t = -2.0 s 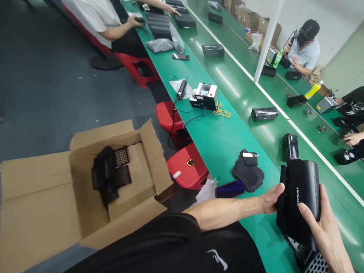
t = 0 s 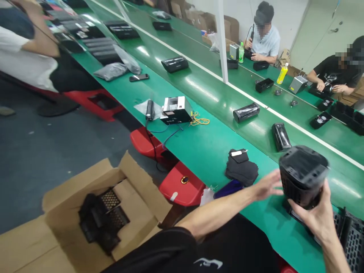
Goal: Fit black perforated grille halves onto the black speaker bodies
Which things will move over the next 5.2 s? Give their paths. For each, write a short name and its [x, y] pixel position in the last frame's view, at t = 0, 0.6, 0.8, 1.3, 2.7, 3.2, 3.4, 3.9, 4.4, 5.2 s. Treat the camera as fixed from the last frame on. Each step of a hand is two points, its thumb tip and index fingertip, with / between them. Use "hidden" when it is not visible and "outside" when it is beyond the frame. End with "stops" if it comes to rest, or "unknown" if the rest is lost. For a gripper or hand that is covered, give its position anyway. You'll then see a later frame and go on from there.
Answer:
black speaker body: [303, 177] [296, 190] [298, 194] [298, 190] [290, 145] stops
black perforated grille half: hidden hidden hidden hidden [305, 204] [272, 202] [257, 202] [252, 202] stops
black fabric sheet: hidden hidden hidden hidden hidden [248, 175] [248, 175] [247, 174] [245, 175] [264, 203]
left hand: [277, 169]/[286, 170] [271, 179]/[274, 157] [274, 179]/[278, 158] [283, 167]/[281, 159] [301, 201]/[295, 199] [237, 172]/[237, 175] [234, 167]/[234, 167] [240, 162]/[240, 163] [233, 167]/[231, 160] [257, 187]/[252, 195]
right hand: [289, 198]/[311, 171] [307, 214]/[325, 190] [309, 216]/[327, 193] [318, 199]/[320, 189] [315, 188]/[315, 188] unknown

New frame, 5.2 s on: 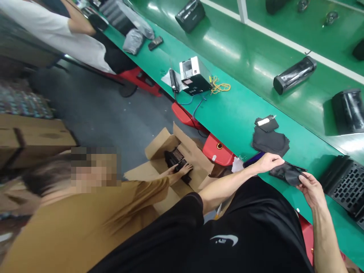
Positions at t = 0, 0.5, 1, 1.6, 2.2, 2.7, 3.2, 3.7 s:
black perforated grille half: [280, 171] [289, 172] [292, 172] [304, 182] [311, 184] [316, 185] [320, 183] [322, 183]
black fabric sheet: [292, 174] [289, 172] [290, 173] [301, 182] [307, 183] [312, 185] [315, 184] [317, 184]
left hand: [285, 161]/[280, 167] [281, 165]/[279, 159] [283, 162]/[282, 152] [291, 168]/[295, 159] [294, 172]/[301, 160] [298, 175]/[306, 160] [303, 174]/[310, 159] [305, 172]/[312, 157]
right hand: [299, 175]/[300, 175] [302, 172]/[306, 170] [308, 175]/[311, 180] [326, 186]/[328, 191] [335, 190]/[336, 191] [340, 190]/[340, 191] [344, 192]/[344, 190] [348, 191]/[349, 190]

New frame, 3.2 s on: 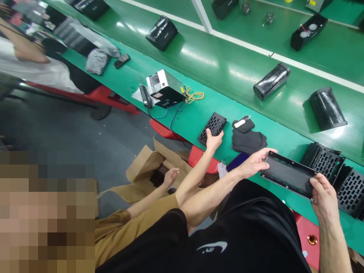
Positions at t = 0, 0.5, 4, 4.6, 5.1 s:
black perforated grille half: [289, 174] [291, 174] [276, 146] [281, 149] [284, 150]
black fabric sheet: [289, 175] [291, 175] [277, 148] [282, 150] [284, 151]
left hand: [271, 169]/[278, 153] [272, 166]/[280, 151] [263, 133]/[289, 136] unknown

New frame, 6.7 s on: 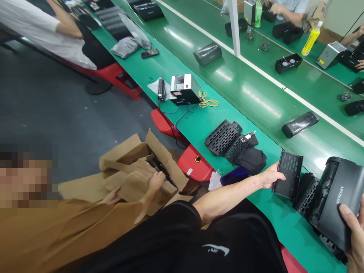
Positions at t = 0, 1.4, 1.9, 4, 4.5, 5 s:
black perforated grille half: [288, 175] [290, 174] [285, 175] hidden [314, 192] hidden
black speaker body: [338, 201] [311, 178] [305, 176] [361, 179] [305, 186] [353, 191]
left hand: [285, 181]/[288, 166] [290, 156]/[307, 167] [286, 158]/[303, 173] [316, 152]/[325, 128] unknown
right hand: [341, 199]/[355, 191] [301, 180]/[332, 161] [292, 179]/[324, 163] [355, 222]/outside [315, 204]/[353, 192] outside

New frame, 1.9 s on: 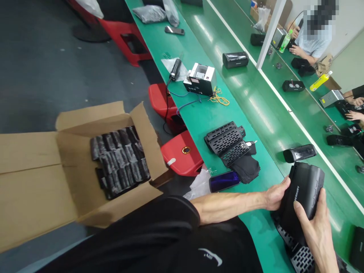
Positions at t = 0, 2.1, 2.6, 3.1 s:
black perforated grille half: [286, 193] hidden [324, 214] hidden
black speaker body: [301, 199] [357, 212] [306, 208] [351, 222]
left hand: [289, 178]/[304, 196] [335, 178]/[336, 160] unknown
right hand: [295, 199]/[322, 191] [357, 249]/outside [319, 227]/[363, 219] outside

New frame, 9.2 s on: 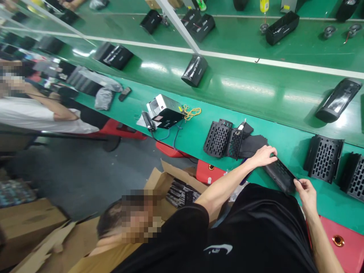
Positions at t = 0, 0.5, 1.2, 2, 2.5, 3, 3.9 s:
black perforated grille half: [280, 175] [291, 183] [297, 187] [300, 183] stops
black fabric sheet: [280, 174] [290, 184] [296, 188] [300, 184] [299, 182] stops
left hand: [277, 159]/[276, 157] [280, 169]/[276, 162] [279, 170]/[279, 164] [279, 174]/[282, 161] [278, 172]/[283, 160] [278, 171]/[282, 160] [275, 157]/[280, 158]
right hand: [295, 178]/[299, 182] [307, 188]/[312, 187] [319, 188]/[323, 191] [321, 184]/[325, 187] [322, 184]/[326, 185] [323, 184]/[328, 185] [327, 176]/[326, 177]

